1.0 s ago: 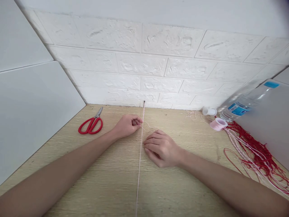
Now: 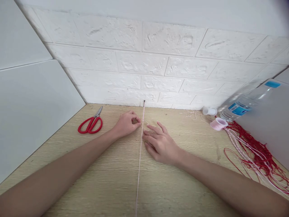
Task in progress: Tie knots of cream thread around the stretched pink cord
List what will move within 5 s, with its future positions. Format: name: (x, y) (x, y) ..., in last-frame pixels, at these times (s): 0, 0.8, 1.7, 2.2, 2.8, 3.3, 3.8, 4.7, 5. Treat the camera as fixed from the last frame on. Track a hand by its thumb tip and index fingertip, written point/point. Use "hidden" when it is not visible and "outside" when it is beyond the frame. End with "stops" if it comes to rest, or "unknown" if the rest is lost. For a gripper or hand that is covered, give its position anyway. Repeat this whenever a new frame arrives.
cream thread: (145, 128) (145, 128) (144, 127) (143, 125) (142, 125) (140, 127) (145, 126) (141, 127) (140, 125)
left hand: (141, 123)/(140, 124) (141, 125)/(140, 127) (142, 125)/(141, 127) (141, 117)/(138, 120) (139, 113)/(138, 117) (135, 109)/(132, 113) (141, 124)/(140, 125) (139, 121)/(137, 126) (131, 109)/(130, 116)

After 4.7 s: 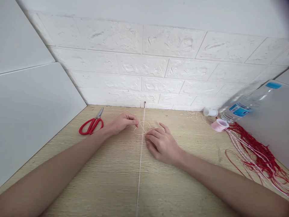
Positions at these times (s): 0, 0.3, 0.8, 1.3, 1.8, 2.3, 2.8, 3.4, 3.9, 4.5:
left hand: (140, 122)/(138, 127) (132, 111)/(130, 117) (142, 122)/(135, 129) (143, 128)/(131, 132) (141, 120)/(131, 124) (133, 115)/(124, 121) (131, 115)/(128, 109) (135, 120)/(136, 118) (138, 122)/(138, 121) (141, 126)/(142, 124)
right hand: (150, 142)/(145, 141) (149, 142)/(145, 140) (149, 142)/(144, 140) (149, 143)/(144, 141) (149, 144)/(143, 138) (149, 143)/(143, 138) (151, 140)/(149, 143) (152, 141)/(147, 140) (152, 139)/(146, 134) (152, 138)/(150, 138)

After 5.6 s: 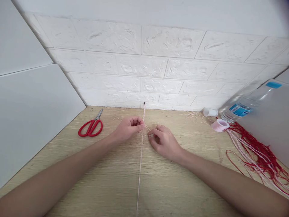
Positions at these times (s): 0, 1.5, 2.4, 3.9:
cream thread: (147, 128) (149, 130) (147, 132) (145, 138)
left hand: (146, 126)/(142, 128) (144, 137)/(133, 139) (144, 138)/(136, 142) (141, 126)/(138, 137)
right hand: (152, 138)/(149, 136) (157, 128)/(157, 127) (153, 151)/(150, 144) (149, 145)/(151, 148)

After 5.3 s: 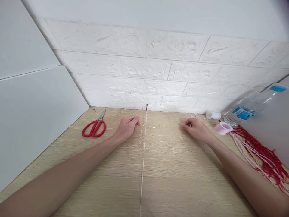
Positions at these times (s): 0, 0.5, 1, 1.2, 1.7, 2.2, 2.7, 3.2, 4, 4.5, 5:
cream thread: (150, 131) (150, 136) (150, 139) (150, 140) (149, 140) (148, 142) (149, 142) (148, 137) stops
left hand: (139, 117)/(139, 127) (140, 117)/(139, 127) (140, 117)/(139, 127) (141, 119)/(139, 127) (142, 134)/(143, 133) (143, 142)/(141, 142) (145, 146)/(141, 144) stops
right hand: (181, 124)/(185, 128) (164, 147)/(165, 147) (158, 161)/(151, 164) (158, 172)/(148, 172) (153, 170)/(144, 164) (151, 170)/(149, 161) (156, 161)/(153, 160) (153, 163)/(146, 148) (155, 157)/(149, 139) stops

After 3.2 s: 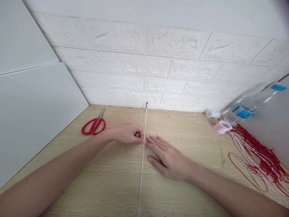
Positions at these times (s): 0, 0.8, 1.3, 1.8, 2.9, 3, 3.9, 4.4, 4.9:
left hand: (142, 142)/(141, 143) (144, 143)/(141, 143) (144, 143)/(140, 144) (144, 144)/(141, 143) (146, 134)/(147, 130) (146, 134)/(147, 130) (142, 124)/(141, 124) (130, 137)/(126, 133) (126, 146)/(122, 139)
right hand: (152, 161)/(145, 146) (154, 155)/(148, 137) (154, 155)/(148, 137) (154, 155)/(148, 137) (154, 155)/(148, 137) (154, 155)/(148, 137) (155, 153)/(148, 137) (160, 147)/(159, 145) (162, 142)/(161, 137)

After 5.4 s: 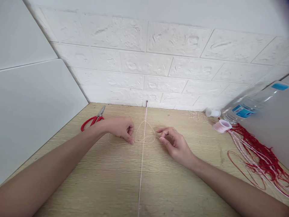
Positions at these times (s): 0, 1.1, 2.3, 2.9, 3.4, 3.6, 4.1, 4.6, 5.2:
cream thread: (145, 134) (144, 135) (146, 129) (146, 128) (145, 127) (145, 126) (145, 124) (145, 122) (145, 122)
left hand: (133, 144)/(126, 136) (138, 143)/(135, 141) (124, 131)/(120, 129) (140, 117)/(140, 118) (141, 129)/(143, 125) (140, 128)/(143, 125) (141, 125)/(142, 122) (144, 121)/(144, 125) (143, 122)/(142, 126)
right hand: (162, 138)/(162, 141) (156, 143)/(156, 146) (167, 135)/(170, 139) (156, 136)/(155, 128) (150, 131)/(150, 132) (150, 130)/(151, 132) (148, 128)/(148, 125) (147, 124)/(144, 126) (148, 123)/(146, 126)

